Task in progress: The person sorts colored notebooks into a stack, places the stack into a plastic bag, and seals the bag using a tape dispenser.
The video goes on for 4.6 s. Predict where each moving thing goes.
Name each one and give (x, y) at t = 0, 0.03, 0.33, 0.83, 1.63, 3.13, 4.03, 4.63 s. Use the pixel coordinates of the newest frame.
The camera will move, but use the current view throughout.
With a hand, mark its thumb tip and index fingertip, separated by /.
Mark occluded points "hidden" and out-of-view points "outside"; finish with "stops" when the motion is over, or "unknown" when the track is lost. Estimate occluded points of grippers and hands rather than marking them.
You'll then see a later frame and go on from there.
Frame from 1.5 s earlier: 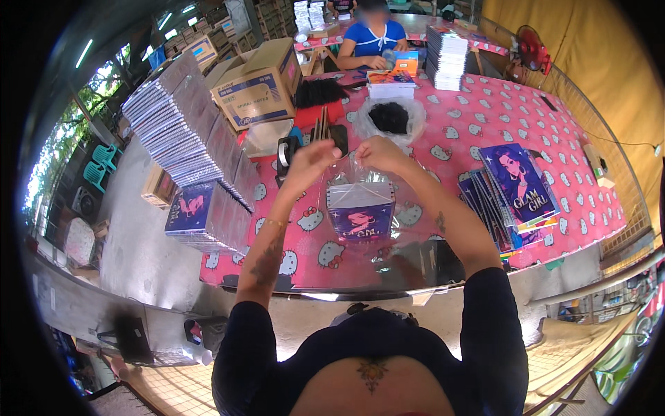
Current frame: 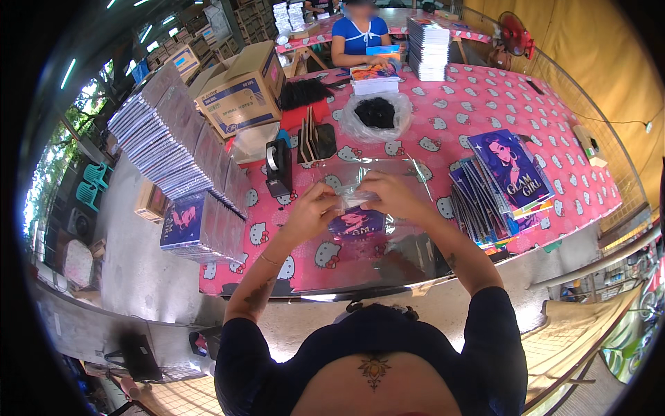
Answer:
stack of purple notebooks in clear plastic bag: (356, 215) (357, 215) (355, 212) (353, 209) (356, 210) (361, 222) (340, 225) (350, 217)
left hand: (339, 211)/(341, 194) (339, 211)/(341, 194) (346, 194)/(340, 175) (309, 151)/(305, 154) (302, 169)/(299, 167) (333, 202)/(326, 184) (274, 185)/(272, 183) (318, 199)/(322, 191)
right hand: (365, 208)/(362, 193) (365, 207)/(363, 193) (363, 193)/(360, 176) (361, 189)/(359, 178) (364, 187)/(364, 177) (374, 200)/(375, 182) (320, 220)/(321, 203) (383, 210)/(391, 178)

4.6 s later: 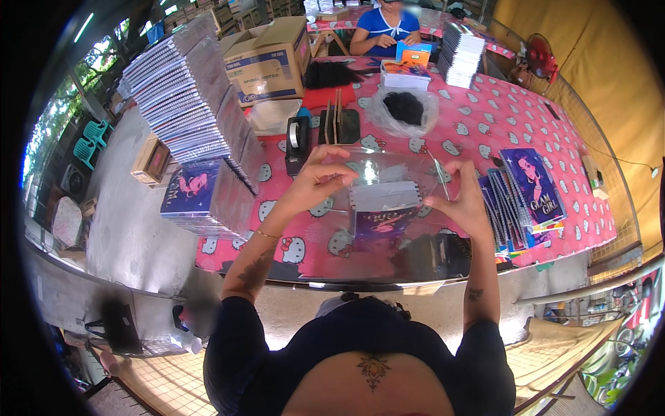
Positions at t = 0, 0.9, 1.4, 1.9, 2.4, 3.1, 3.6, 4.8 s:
stack of purple notebooks in clear plastic bag: (384, 208) (382, 211) (386, 226) (385, 213) (384, 212) (382, 216) (379, 211) (201, 177)
left hand: (352, 184)/(358, 177) (366, 169)/(365, 157) (369, 220)/(379, 198) (378, 189)/(374, 176) (292, 151)/(291, 155) (381, 186)/(370, 180) (354, 227)/(353, 201) (190, 166)/(182, 178)
right hand: (418, 206)/(432, 176) (383, 177)/(379, 160) (399, 218)/(395, 199) (394, 194)/(391, 179) (392, 190)/(391, 178) (395, 188)/(393, 175) (332, 230)/(349, 189) (561, 186)/(554, 186)

